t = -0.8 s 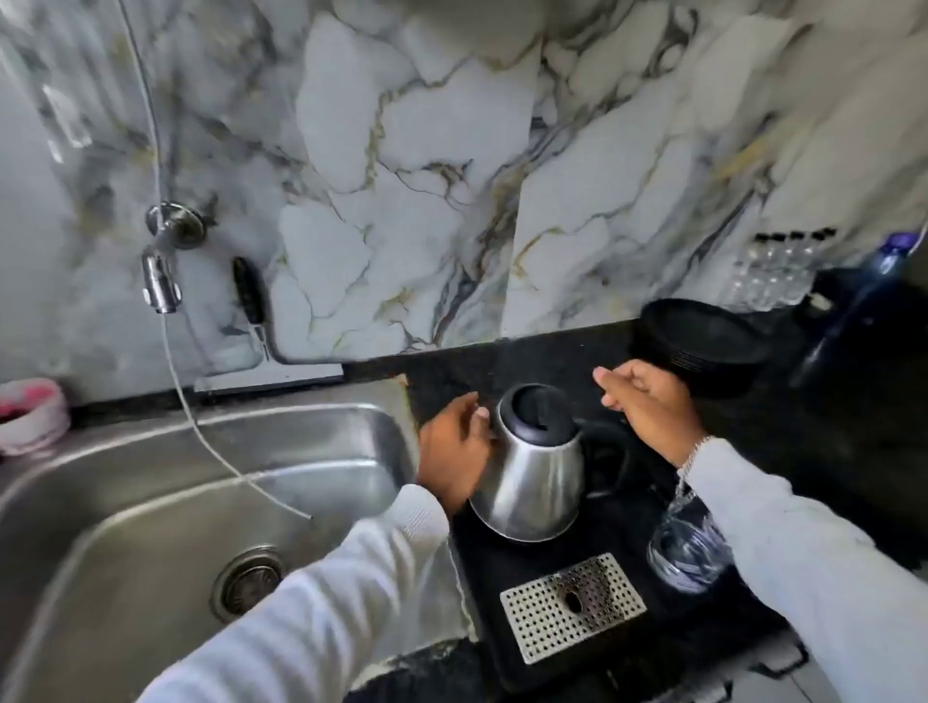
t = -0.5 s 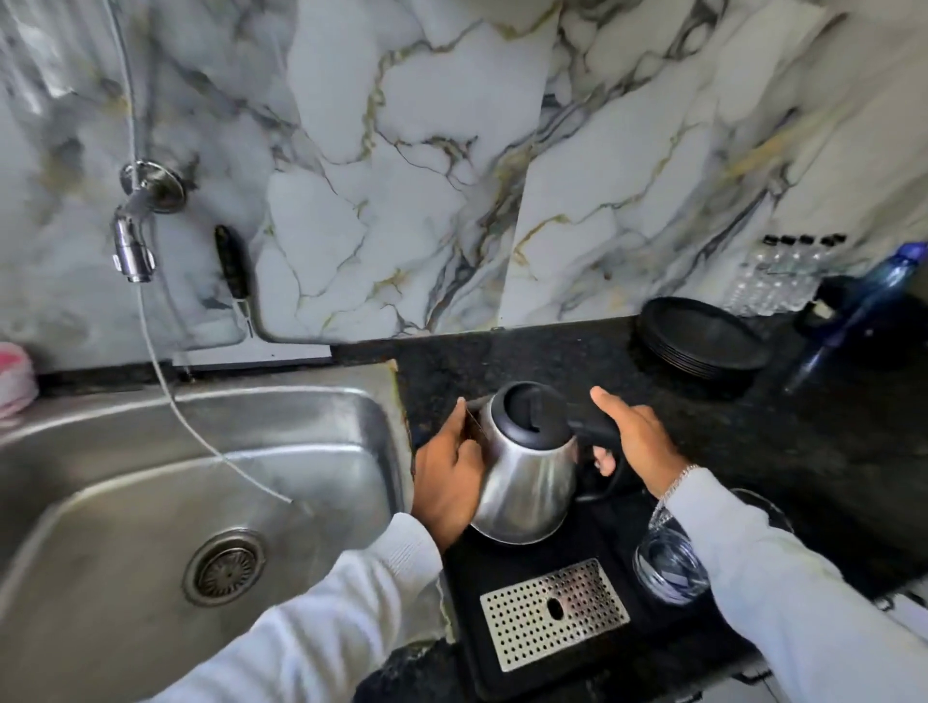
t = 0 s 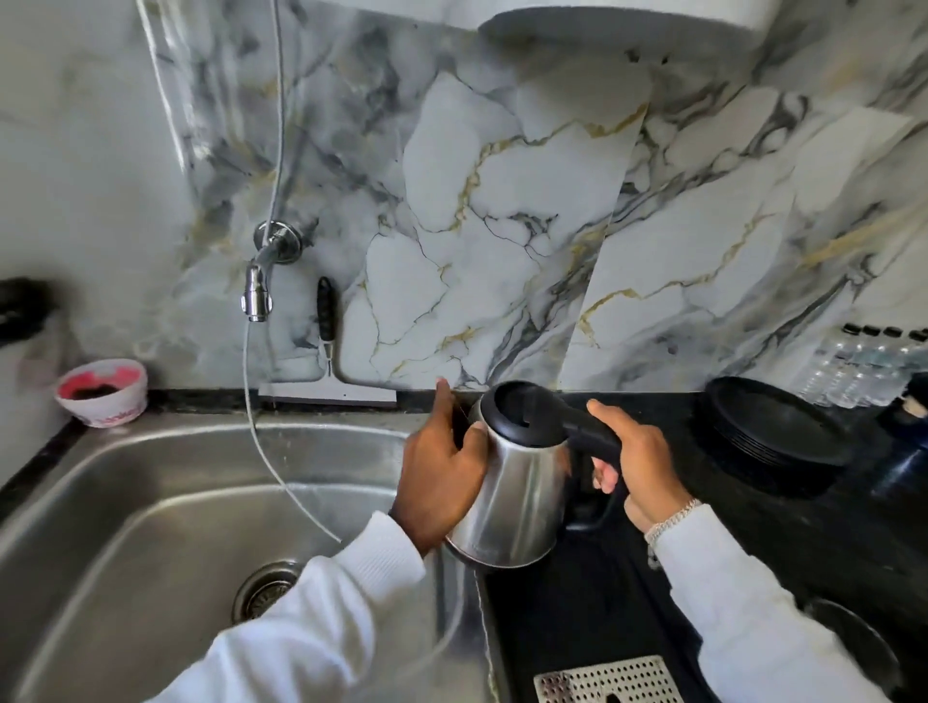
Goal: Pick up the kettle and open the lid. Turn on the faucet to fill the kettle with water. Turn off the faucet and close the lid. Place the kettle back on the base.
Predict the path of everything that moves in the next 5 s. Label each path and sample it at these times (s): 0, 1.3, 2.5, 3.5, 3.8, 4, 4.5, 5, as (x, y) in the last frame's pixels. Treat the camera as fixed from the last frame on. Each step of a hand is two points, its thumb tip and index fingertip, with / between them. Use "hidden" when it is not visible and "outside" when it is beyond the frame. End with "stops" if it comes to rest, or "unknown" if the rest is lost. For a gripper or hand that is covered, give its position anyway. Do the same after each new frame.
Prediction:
steel electric kettle with black lid and handle: (515, 478) (275, 410) (255, 406) (323, 446) (356, 468) (398, 480) (572, 514) (587, 544)
left hand: (476, 419)/(452, 373) (237, 304)/(256, 295) (260, 297)/(256, 298) (310, 385)/(302, 355) (328, 402)/(336, 382) (336, 400)/(339, 374) (515, 455)/(539, 465) (532, 476)/(554, 489)
right hand: (585, 408)/(592, 464) (341, 368)/(336, 400) (315, 358)/(315, 392) (386, 375)/(386, 418) (421, 393)/(424, 439) (464, 408)/(466, 454) (646, 450)/(650, 491) (663, 478)/(664, 526)

